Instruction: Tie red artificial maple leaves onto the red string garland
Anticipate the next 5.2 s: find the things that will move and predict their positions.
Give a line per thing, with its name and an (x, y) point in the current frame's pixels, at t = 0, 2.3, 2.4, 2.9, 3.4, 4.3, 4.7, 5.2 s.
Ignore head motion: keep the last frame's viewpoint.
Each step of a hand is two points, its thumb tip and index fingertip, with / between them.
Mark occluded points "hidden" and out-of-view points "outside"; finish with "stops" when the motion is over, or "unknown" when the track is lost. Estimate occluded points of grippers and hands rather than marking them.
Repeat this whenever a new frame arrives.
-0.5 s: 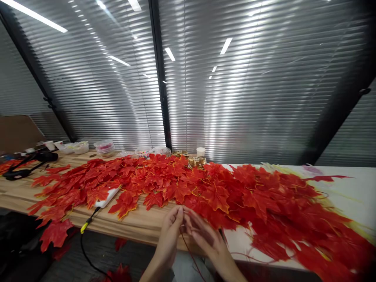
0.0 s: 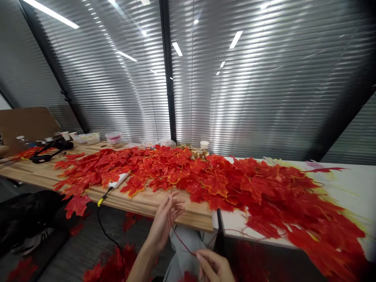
red string garland with maple leaves: (273, 200) (285, 215) (275, 209) (248, 190) (224, 180) stops
red maple leaf: hidden (201, 234) (211, 219) (195, 189) stops
left hand: (173, 196)/(178, 192) (219, 216)/(222, 202) (223, 203)/(232, 197) (189, 165)/(187, 163) (182, 170)/(184, 171) (196, 171)/(194, 172) (194, 170)/(192, 172) (194, 170)/(191, 170)

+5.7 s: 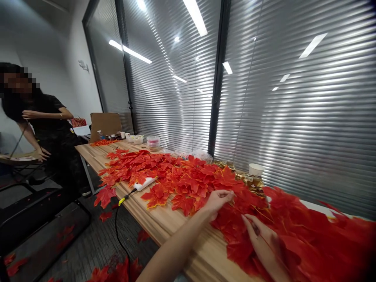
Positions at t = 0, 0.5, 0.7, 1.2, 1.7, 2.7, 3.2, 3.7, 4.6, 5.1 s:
red string garland with maple leaves: (305, 239) outside outside outside outside outside outside outside outside outside
orange-red maple leaf: (226, 180) (227, 172) (226, 170) (192, 164) (232, 229) (232, 233) (237, 234) (239, 232) (239, 235) (238, 237)
left hand: (235, 193)/(236, 199) (236, 193)/(233, 185) (235, 191)/(232, 184) (216, 173)/(214, 174) (245, 205)/(242, 211) (248, 210)/(245, 212) (249, 209)/(246, 212) (246, 202)/(242, 212) (249, 207)/(245, 219) (250, 211)/(243, 217)
right hand: (244, 218)/(243, 218) (249, 213)/(242, 212) (263, 212)/(249, 206) (260, 205)/(253, 216) (260, 210)/(254, 210) (245, 216)/(246, 217) (252, 212)/(251, 216) (253, 212)/(252, 215) (252, 213)/(250, 214) (251, 214)/(249, 216)

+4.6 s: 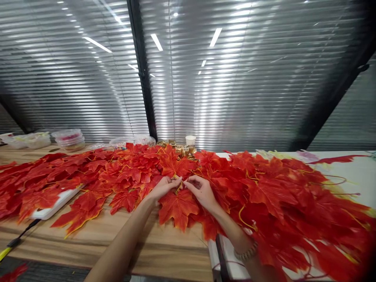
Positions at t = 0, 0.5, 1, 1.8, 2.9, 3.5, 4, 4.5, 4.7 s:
orange-red maple leaf: (178, 207) (178, 208) (176, 206) (177, 207) (177, 207) (177, 208) (175, 213) (180, 201) (183, 183)
left hand: (183, 178)/(182, 190) (184, 182)/(181, 188) (183, 178)/(179, 186) (184, 180)/(180, 188) (184, 179)/(181, 188) (185, 180)/(179, 189) (185, 180)/(178, 191) (179, 172)/(184, 183) (189, 189)/(184, 198)
right hand: (185, 182)/(185, 184) (185, 184)/(184, 186) (186, 182)/(182, 184) (186, 183)/(184, 184) (185, 183)/(185, 185) (183, 185)/(184, 187) (184, 187)/(180, 186) (189, 182)/(189, 177) (197, 174)/(197, 170)

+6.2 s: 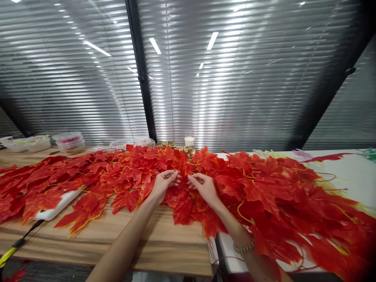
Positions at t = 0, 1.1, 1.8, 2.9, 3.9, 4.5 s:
orange-red maple leaf: (201, 161) (195, 156) stops
left hand: (179, 174)/(179, 173) (186, 184)/(185, 180) (185, 188)/(185, 184) (188, 186)/(188, 186) (193, 202)/(190, 194) (184, 199)/(189, 194)
right hand: (188, 177)/(188, 179) (198, 171)/(193, 172) (197, 172)/(193, 171) (197, 172)/(193, 172) (196, 172)/(192, 174) (194, 173)/(191, 174)

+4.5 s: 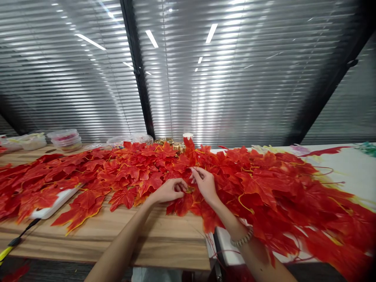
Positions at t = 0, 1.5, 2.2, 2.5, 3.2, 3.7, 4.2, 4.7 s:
left hand: (182, 195)/(187, 190) (182, 194)/(189, 195) (183, 194)/(189, 195) (183, 194)/(189, 195) (183, 194)/(188, 194) (183, 194)/(188, 195) (183, 194)/(188, 193) (180, 187)/(185, 181)
right hand: (192, 169)/(189, 170) (189, 172)/(186, 175) (187, 174)/(184, 177) (186, 174)/(184, 178) (185, 175)/(183, 179) (185, 177)/(183, 181) (187, 175)/(183, 179) (189, 172)/(185, 175)

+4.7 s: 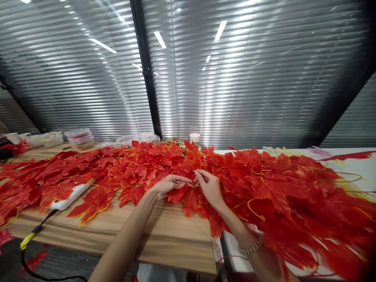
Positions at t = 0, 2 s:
red string garland with maple leaves: (276, 206) (269, 202)
red maple leaf: (186, 197) (154, 162)
left hand: (187, 187)/(192, 182) (143, 156)/(152, 154)

